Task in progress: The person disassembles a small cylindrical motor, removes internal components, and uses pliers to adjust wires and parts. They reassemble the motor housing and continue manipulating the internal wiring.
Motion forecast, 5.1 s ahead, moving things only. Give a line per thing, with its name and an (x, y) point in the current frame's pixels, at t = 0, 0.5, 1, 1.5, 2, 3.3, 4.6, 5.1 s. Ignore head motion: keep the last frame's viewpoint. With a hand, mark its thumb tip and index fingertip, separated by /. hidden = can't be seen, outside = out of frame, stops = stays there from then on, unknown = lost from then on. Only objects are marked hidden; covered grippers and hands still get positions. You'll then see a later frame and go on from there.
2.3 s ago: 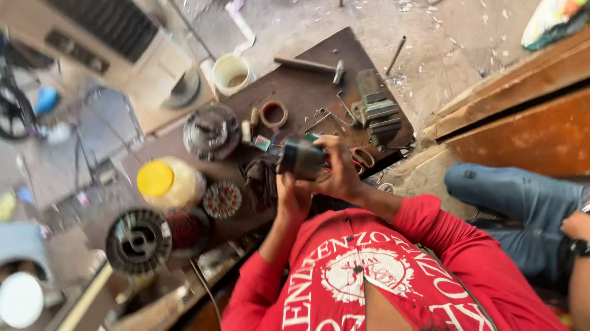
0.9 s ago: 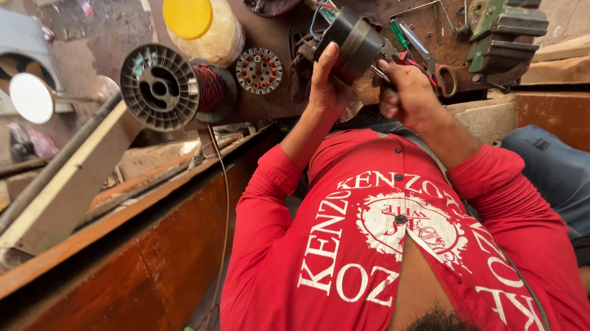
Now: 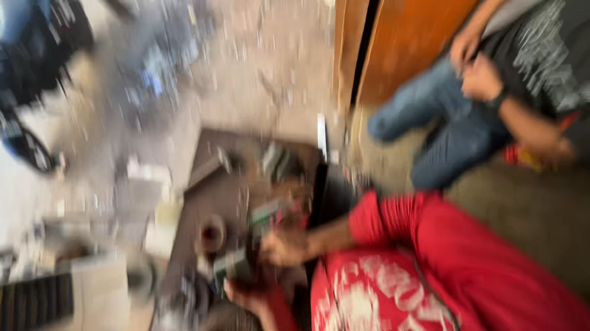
small cylindrical motor: (233, 268) (245, 283) (246, 284) (245, 288) (244, 289) (279, 320) (260, 268) (254, 265)
thin red and black lead wires: hidden hidden hidden hidden hidden hidden (320, 255) (311, 266)
left hand: (223, 285)/(227, 256) (234, 297)/(241, 272) (236, 299)/(240, 276) (234, 305)/(239, 280) (234, 305)/(237, 280) outside/(269, 301) (267, 290)/(265, 261) (274, 275)/(270, 258)
right hand: (262, 255)/(259, 251) (277, 282)/(270, 274) (276, 276)/(274, 270) (275, 281)/(273, 271) (270, 283)/(269, 277) (279, 303)/(255, 306) (354, 235)/(354, 232) (343, 262)/(340, 260)

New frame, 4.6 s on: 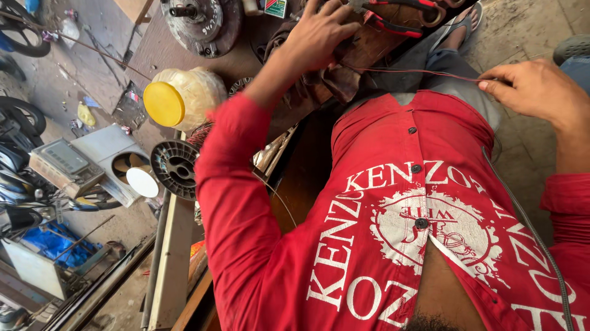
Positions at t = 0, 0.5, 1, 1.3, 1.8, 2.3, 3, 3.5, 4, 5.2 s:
thin red and black lead wires: (415, 72) (394, 79) (398, 102) (354, 104) (346, 81) (371, 117) (285, 105) (266, 100) (293, 76) (311, 110)
left hand: (329, 65)/(354, 27) (355, 57)/(371, 33) (358, 109)/(362, 102) (350, 99)/(339, 71) (350, 80)/(340, 60) (392, 112)/(391, 92) (343, 117)/(339, 69) (340, 85)/(336, 72) (286, 40)/(279, 28) (362, 144)/(350, 142)
right hand: (483, 87)/(483, 80) (441, 109)/(437, 101) (440, 107)/(438, 95) (392, 82)/(396, 76) (366, 73)/(374, 53) (409, 110)/(411, 104) (361, 84)/(361, 78) (330, 46)/(333, 48) (350, 91)/(352, 75) (429, 54)/(430, 28)

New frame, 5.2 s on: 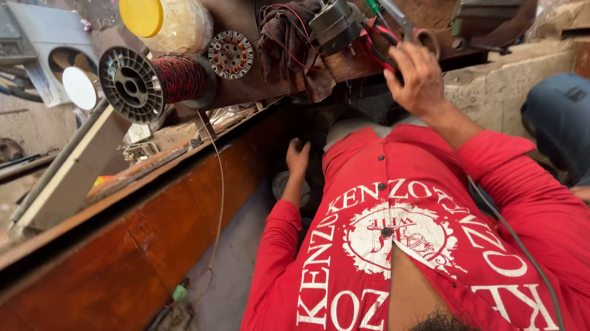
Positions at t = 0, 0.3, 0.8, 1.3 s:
left hand: (310, 134)/(302, 129) (310, 166)/(305, 170) (344, 52)/(344, 42) outside
right hand: (387, 73)/(395, 50) (392, 92)/(394, 79) (435, 76)/(441, 72) (451, 12)/(455, 9)

